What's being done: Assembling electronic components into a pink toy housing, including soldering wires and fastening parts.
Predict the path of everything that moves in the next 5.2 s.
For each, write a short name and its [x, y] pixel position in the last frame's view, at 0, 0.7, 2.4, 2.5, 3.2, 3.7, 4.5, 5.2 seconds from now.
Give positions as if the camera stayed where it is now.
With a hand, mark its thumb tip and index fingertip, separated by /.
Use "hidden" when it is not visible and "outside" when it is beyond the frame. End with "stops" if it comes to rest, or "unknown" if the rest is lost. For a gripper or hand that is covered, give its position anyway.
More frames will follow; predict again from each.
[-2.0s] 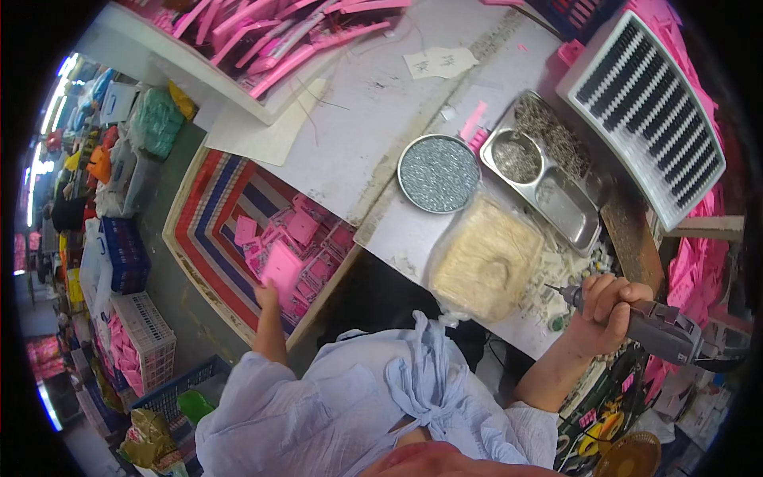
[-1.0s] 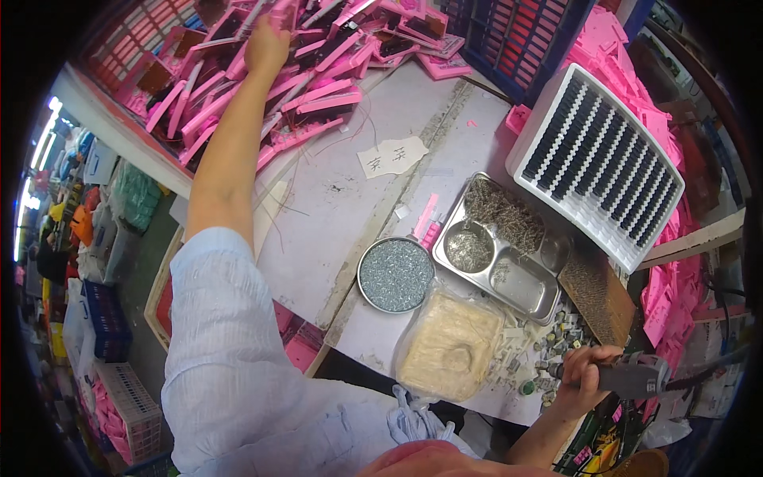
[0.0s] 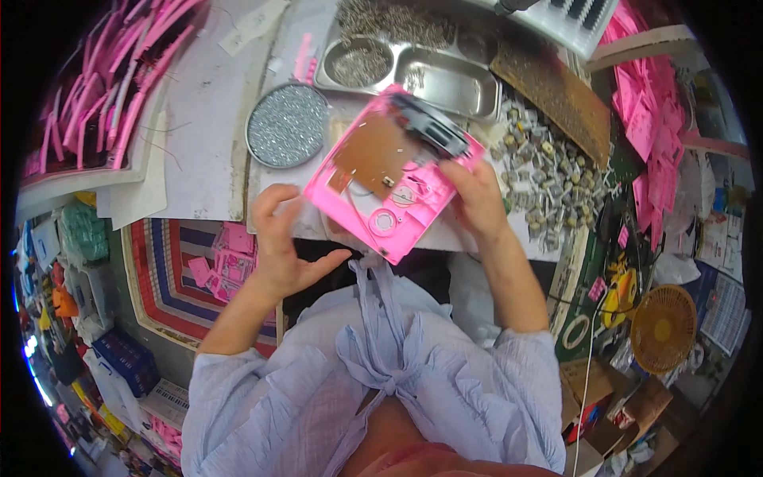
pink toy housing with circuit board: [393, 174] [379, 175] [380, 171] [380, 170] [379, 179] stops
left hand: [346, 249]/[311, 191] [375, 241]/[382, 222] [340, 246]/[337, 235] [341, 246]/[337, 234] [341, 246]/[337, 235] [340, 240]/[336, 231] [338, 239]/[336, 228] [333, 242]/[334, 230]
right hand: [439, 167]/[430, 142] [424, 146]/[440, 150] [354, 248]/[355, 231] [360, 247]/[362, 230] outside outside [405, 210]/[404, 203] [401, 223]/[399, 210]

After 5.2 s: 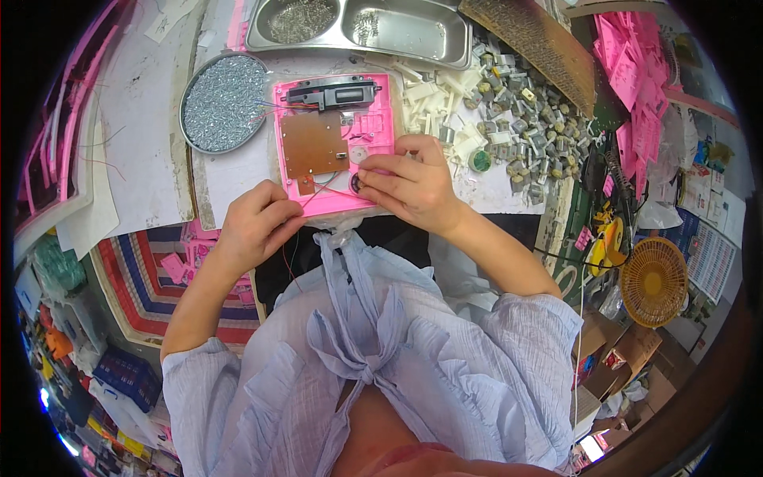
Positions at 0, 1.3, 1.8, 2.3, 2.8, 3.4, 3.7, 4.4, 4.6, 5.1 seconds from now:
white plastic latch: hidden [498, 124] [467, 21] [461, 23] [441, 46] [418, 137] [471, 142] [470, 163] [473, 167] [389, 151]
small metal spring: hidden [404, 15] [421, 18] [423, 27] [430, 62] [436, 107] [439, 129] [431, 155] [433, 156] [362, 152]
left hand: [298, 221]/[296, 209] [404, 18]/[406, 10] [423, 24]/[425, 8] [421, 32]/[420, 22] [376, 44]/[386, 51] [378, 126]/[381, 124] [373, 132]/[361, 127] [374, 150]/[366, 143] [370, 153]/[362, 148] [342, 144]/[337, 139]
right hand: [370, 190]/[367, 177] [478, 127]/[488, 118] [430, 23]/[428, 30] [429, 23]/[426, 42] [426, 66]/[432, 46] [424, 154]/[409, 114] [467, 155]/[452, 130] [460, 181]/[456, 153] [457, 183]/[459, 154] [398, 166]/[388, 145]

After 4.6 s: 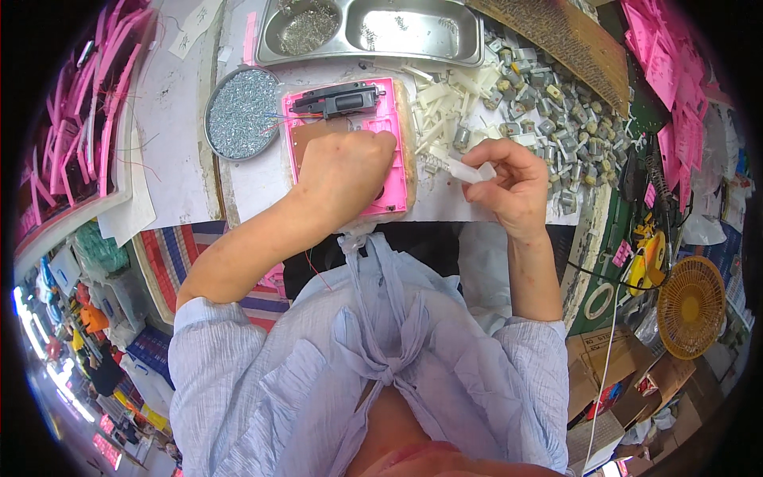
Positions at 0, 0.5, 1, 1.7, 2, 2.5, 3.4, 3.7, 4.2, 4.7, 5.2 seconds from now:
white plastic latch: [471, 172] [389, 158] [372, 159] [382, 160] stops
small metal spring: [438, 161] [370, 159] hidden hidden hidden hidden hidden hidden hidden hidden hidden
small silver motor: hidden hidden hidden [540, 132] [526, 113] [475, 179] [511, 193] [517, 199] [526, 172] [509, 166] [422, 188]
left hand: [383, 159]/[375, 154] [349, 151]/[343, 147] [358, 157]/[352, 148] [365, 190]/[366, 166] [382, 161]/[383, 149] [463, 179]/[439, 178] [499, 18]/[484, 10] [492, 12]/[481, 9] [498, 8]/[485, 4] [455, 158]/[465, 151] [400, 205]/[402, 181]
right hand: [465, 189]/[466, 157] [408, 171]/[394, 151] [387, 174]/[375, 155] [532, 130]/[539, 128] [515, 118]/[526, 109] [473, 198]/[476, 169] [502, 218]/[499, 167] [508, 222]/[506, 172] [523, 189]/[527, 156] [514, 177]/[512, 148] [416, 210]/[409, 162]

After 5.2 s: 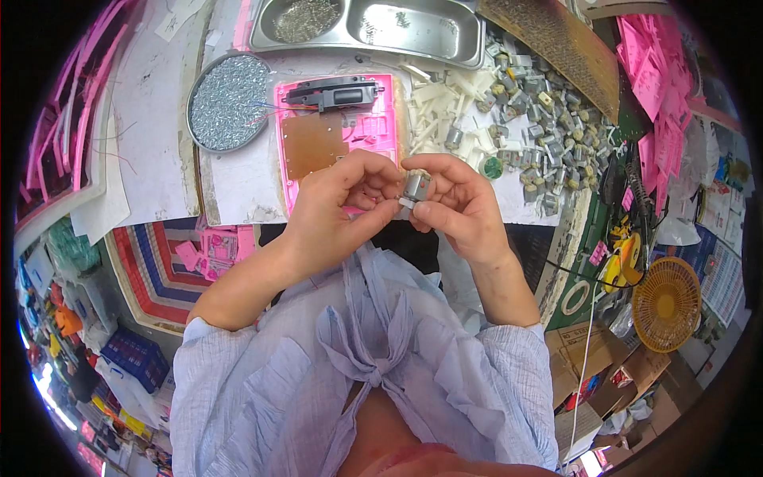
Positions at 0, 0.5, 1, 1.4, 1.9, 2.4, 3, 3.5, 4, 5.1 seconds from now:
small silver motor: [416, 187] [415, 186] [412, 194] [400, 208] [391, 188] [424, 161] [377, 126] [378, 122] hidden [375, 125]
left hand: [393, 204]/[396, 179] [389, 205]/[389, 179] [386, 208]/[387, 189] [378, 211]/[378, 196] [358, 188]/[351, 166] [367, 164]/[371, 157] [294, 125]/[286, 90] [295, 134]/[293, 123] [290, 146]/[283, 126] [351, 126]/[353, 126]
right hand: [410, 209]/[403, 160] [410, 205]/[398, 161] [405, 210]/[406, 171] [404, 217]/[399, 197] [403, 203]/[393, 190] [420, 155]/[426, 124] [390, 133]/[388, 116] [392, 129]/[387, 111] [322, 121]/[313, 111] [375, 123]/[379, 114]

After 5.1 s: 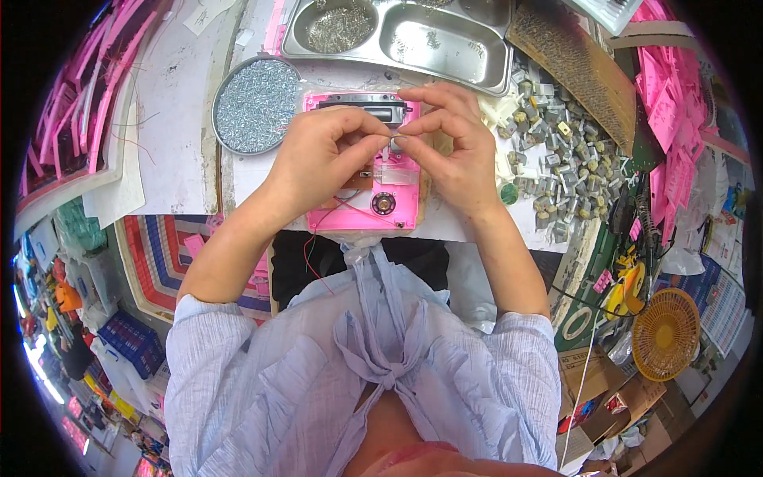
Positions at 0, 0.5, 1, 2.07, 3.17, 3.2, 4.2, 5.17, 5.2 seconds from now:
black soldering iron: [649, 229] [649, 229] [647, 250] [481, 209] [482, 210] [480, 208] [495, 206] [476, 193] [475, 192]
left hand: [379, 142]/[380, 142] [378, 147]/[380, 143] [371, 144]/[379, 135] [391, 155]/[389, 148] [391, 155]/[389, 146] [391, 155]/[389, 146] [389, 154]/[387, 147] [392, 147]/[390, 137] [393, 147]/[390, 138]
right hand: [402, 142]/[407, 133] [609, 250]/[613, 239] [654, 276]/[654, 266] [458, 225]/[476, 203] [459, 225]/[477, 206] [457, 225]/[475, 205] [467, 222]/[486, 206] [449, 210]/[465, 194] [448, 210]/[463, 194]

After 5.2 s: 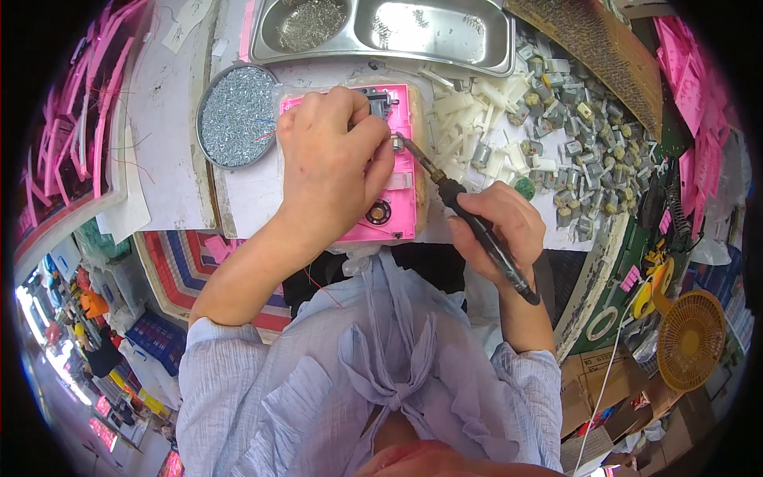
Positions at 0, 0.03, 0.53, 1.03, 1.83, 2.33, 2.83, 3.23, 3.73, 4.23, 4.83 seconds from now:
black soldering iron: [465, 207] [464, 207] [484, 218] [491, 215] [469, 138] [378, 78] [388, 87] [382, 110] [458, 128] [437, 198] [429, 195]
left hand: [382, 146]/[377, 137] [383, 146]/[378, 138] [387, 147]/[380, 142] [390, 147]/[384, 138] [337, 134]/[334, 123] [343, 132]/[346, 123] [348, 137]/[350, 135] [343, 136]/[340, 134] [344, 138]/[335, 137] stops
right hand: [452, 215]/[465, 197] [450, 214]/[463, 198] [469, 220]/[485, 206] [473, 219]/[495, 203] [445, 165]/[457, 124] [350, 118]/[344, 58] [357, 130]/[356, 67] [373, 144]/[351, 101] [420, 167]/[438, 129] [427, 203]/[426, 181] [422, 201]/[412, 183]

